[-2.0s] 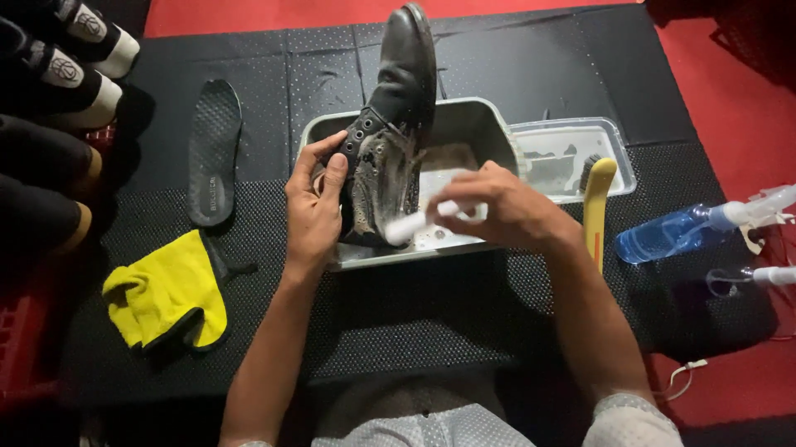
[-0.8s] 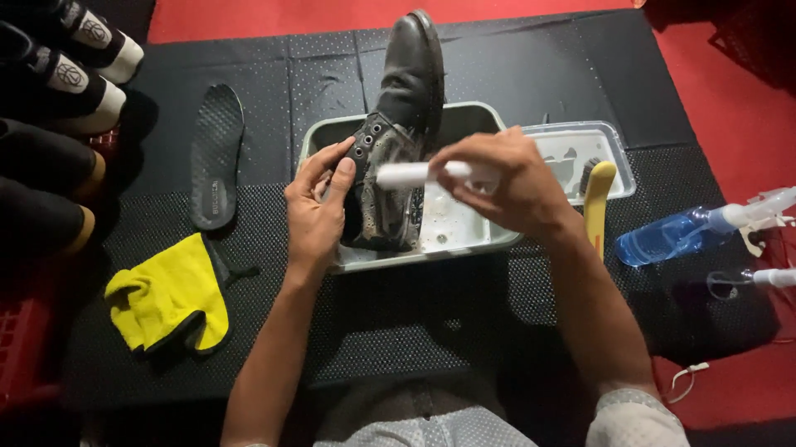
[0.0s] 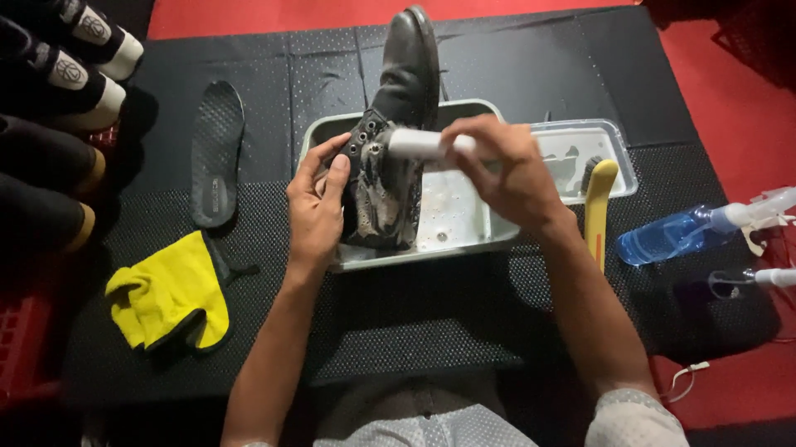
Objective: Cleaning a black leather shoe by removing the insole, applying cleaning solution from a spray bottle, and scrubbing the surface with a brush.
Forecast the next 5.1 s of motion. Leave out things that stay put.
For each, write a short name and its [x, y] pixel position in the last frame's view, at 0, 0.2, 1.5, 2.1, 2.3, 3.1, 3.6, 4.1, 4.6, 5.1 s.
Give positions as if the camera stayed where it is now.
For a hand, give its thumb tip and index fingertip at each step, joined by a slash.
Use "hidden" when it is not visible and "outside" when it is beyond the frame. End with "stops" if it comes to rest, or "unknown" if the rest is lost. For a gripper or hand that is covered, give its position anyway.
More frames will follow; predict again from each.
small white brush: [445, 145] [443, 179] [465, 148] [464, 95] [467, 126] [439, 142] [439, 124] [458, 133] [438, 148] [428, 150]
left hand: [346, 159]/[348, 136] [343, 159]/[350, 135] [332, 159]/[327, 154] [341, 161]/[336, 152] [343, 163]/[337, 152] [357, 169]/[341, 159] [361, 168]/[346, 159] [355, 164]/[344, 157] stops
right hand: [450, 159]/[441, 139] [449, 193]/[437, 177] [475, 157]/[467, 144] [471, 103]/[470, 95] [472, 134]/[473, 124] [449, 140]/[447, 127] [441, 135]/[439, 122] [469, 145]/[466, 131] [445, 158]/[435, 141] [433, 161]/[423, 142]

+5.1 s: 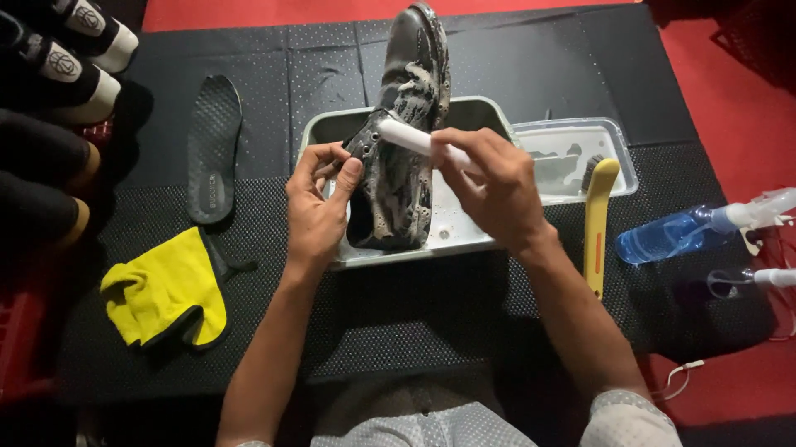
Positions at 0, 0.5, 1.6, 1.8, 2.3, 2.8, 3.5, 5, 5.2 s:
small white brush: [432, 147] [461, 180] [424, 233] [419, 222] [463, 166] [455, 207] [483, 175] [579, 158] [569, 173]
left hand: [356, 160]/[349, 157] [333, 156]/[333, 156] [337, 155]/[329, 154] [340, 156]/[332, 156] [337, 156]/[331, 156] [338, 157]/[333, 155] [351, 159]/[339, 159] [355, 160]/[349, 163] [357, 160]/[349, 164]
right hand: [437, 157]/[428, 138] [463, 191]/[457, 178] [426, 233]/[416, 229] [426, 219]/[413, 216] [470, 174]/[456, 162] [462, 214]/[451, 207] [485, 181]/[473, 169] [571, 170]/[583, 154] [557, 179]/[564, 176]

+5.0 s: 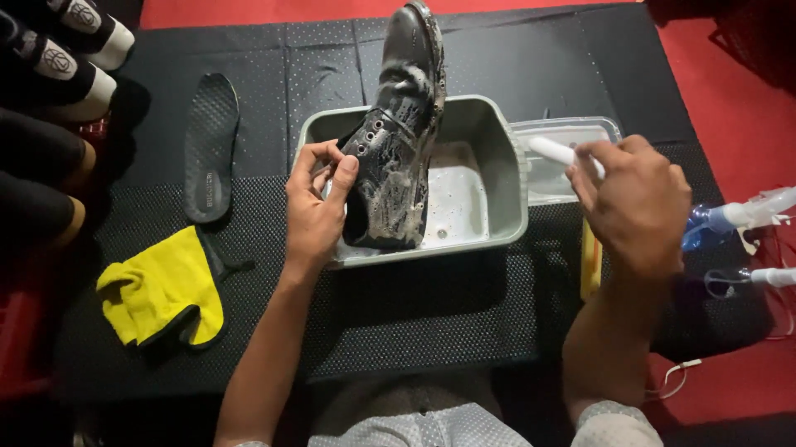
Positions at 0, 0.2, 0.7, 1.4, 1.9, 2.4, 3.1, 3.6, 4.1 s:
small white brush: [577, 158] [566, 172] [487, 147] [504, 130] [573, 158] [474, 142] [523, 112] [572, 135] [475, 119]
right hand: [569, 169]/[581, 154] [554, 179]/[561, 175] [499, 169]/[504, 136] [519, 142]/[524, 121] [562, 167]/[572, 160] [484, 149]/[484, 121] [531, 123]/[538, 104] [570, 140]/[582, 133] [482, 128]/[481, 111]

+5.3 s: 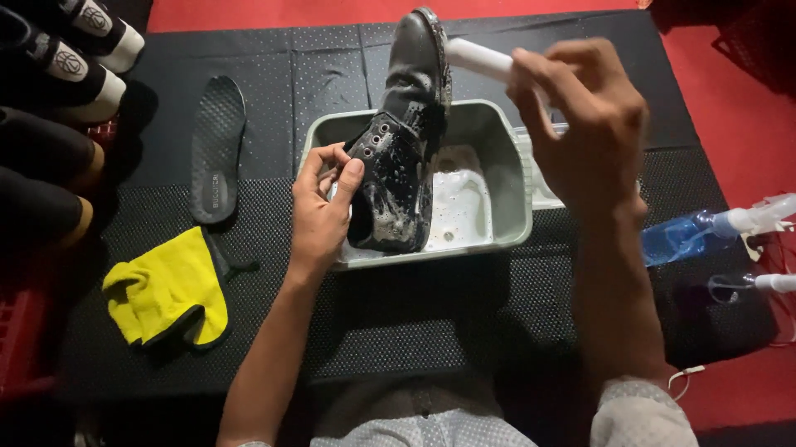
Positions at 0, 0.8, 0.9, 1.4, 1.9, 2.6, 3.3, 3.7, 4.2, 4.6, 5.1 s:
small white brush: [510, 68] [578, 151] [569, 170] [491, 92] [463, 128] [578, 151] [417, 186] [578, 156] [566, 160] [429, 200] [437, 221]
right hand: [514, 76]/[523, 57] [564, 156]/[578, 161] [569, 177]/[561, 186] [496, 97]/[500, 76] [467, 136]/[467, 119] [576, 158]/[591, 154] [424, 193]/[417, 175] [581, 167]/[588, 163] [564, 170]/[569, 163] [433, 210]/[424, 192] [448, 231]/[432, 216]

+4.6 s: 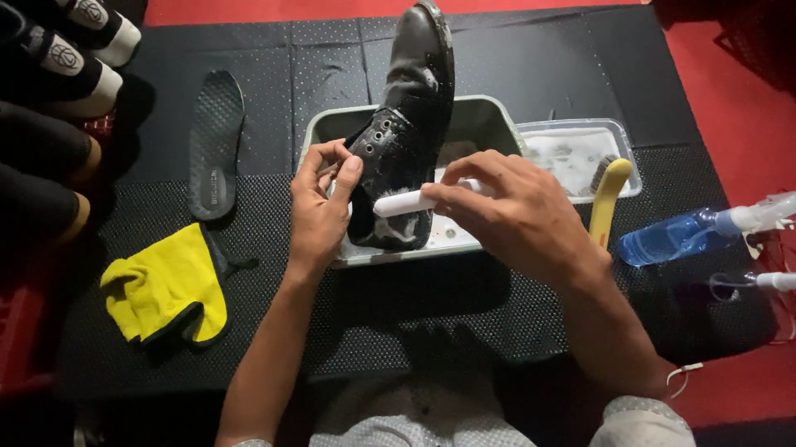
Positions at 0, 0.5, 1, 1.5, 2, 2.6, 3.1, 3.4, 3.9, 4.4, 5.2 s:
small white brush: [430, 197] [439, 219] [459, 199] [513, 154] [581, 206] [557, 216] [543, 224] stops
blue spray bottle: [690, 233] [690, 233] [690, 233] [690, 233] [690, 233] [690, 233] [690, 233] [690, 233] [703, 238] [663, 308] [486, 309]
left hand: [355, 160]/[354, 159] [356, 159]/[354, 160] [355, 159]/[352, 160] [338, 157]/[337, 159] [344, 156]/[340, 158] [364, 164]/[352, 161] [354, 160]/[348, 160] [355, 162]/[349, 162] [347, 160]/[345, 157] stops
right hand: [435, 207]/[426, 189] [450, 229]/[433, 214] [465, 212]/[457, 191] [520, 171]/[514, 148] [578, 229]/[598, 198] [536, 232]/[565, 201] [706, 272]/[744, 253] [704, 227]/outside [702, 225]/[795, 229] [712, 317]/[718, 246] [465, 297]/[457, 285]

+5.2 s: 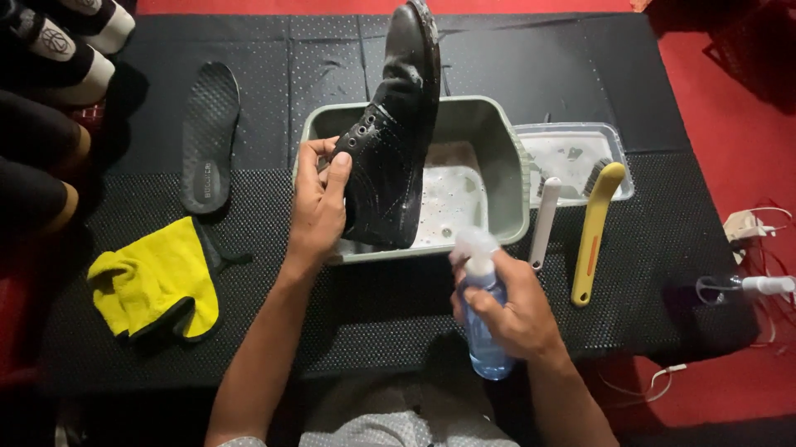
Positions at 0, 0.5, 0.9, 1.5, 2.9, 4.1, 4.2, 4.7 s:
small white brush: [544, 222] [544, 222] [544, 222] [544, 222] [544, 222] [450, 179] [460, 145] [440, 219]
blue spray bottle: [484, 305] [486, 255] [577, 247] [499, 138] [673, 192] stops
right hand: [463, 294]/[454, 282] [461, 255]/[459, 235] [584, 253]/[553, 195] [479, 112]/[463, 98] [708, 192]/[763, 203] [462, 194]/[450, 193] [463, 168]/[457, 166] [445, 216]/[442, 220]

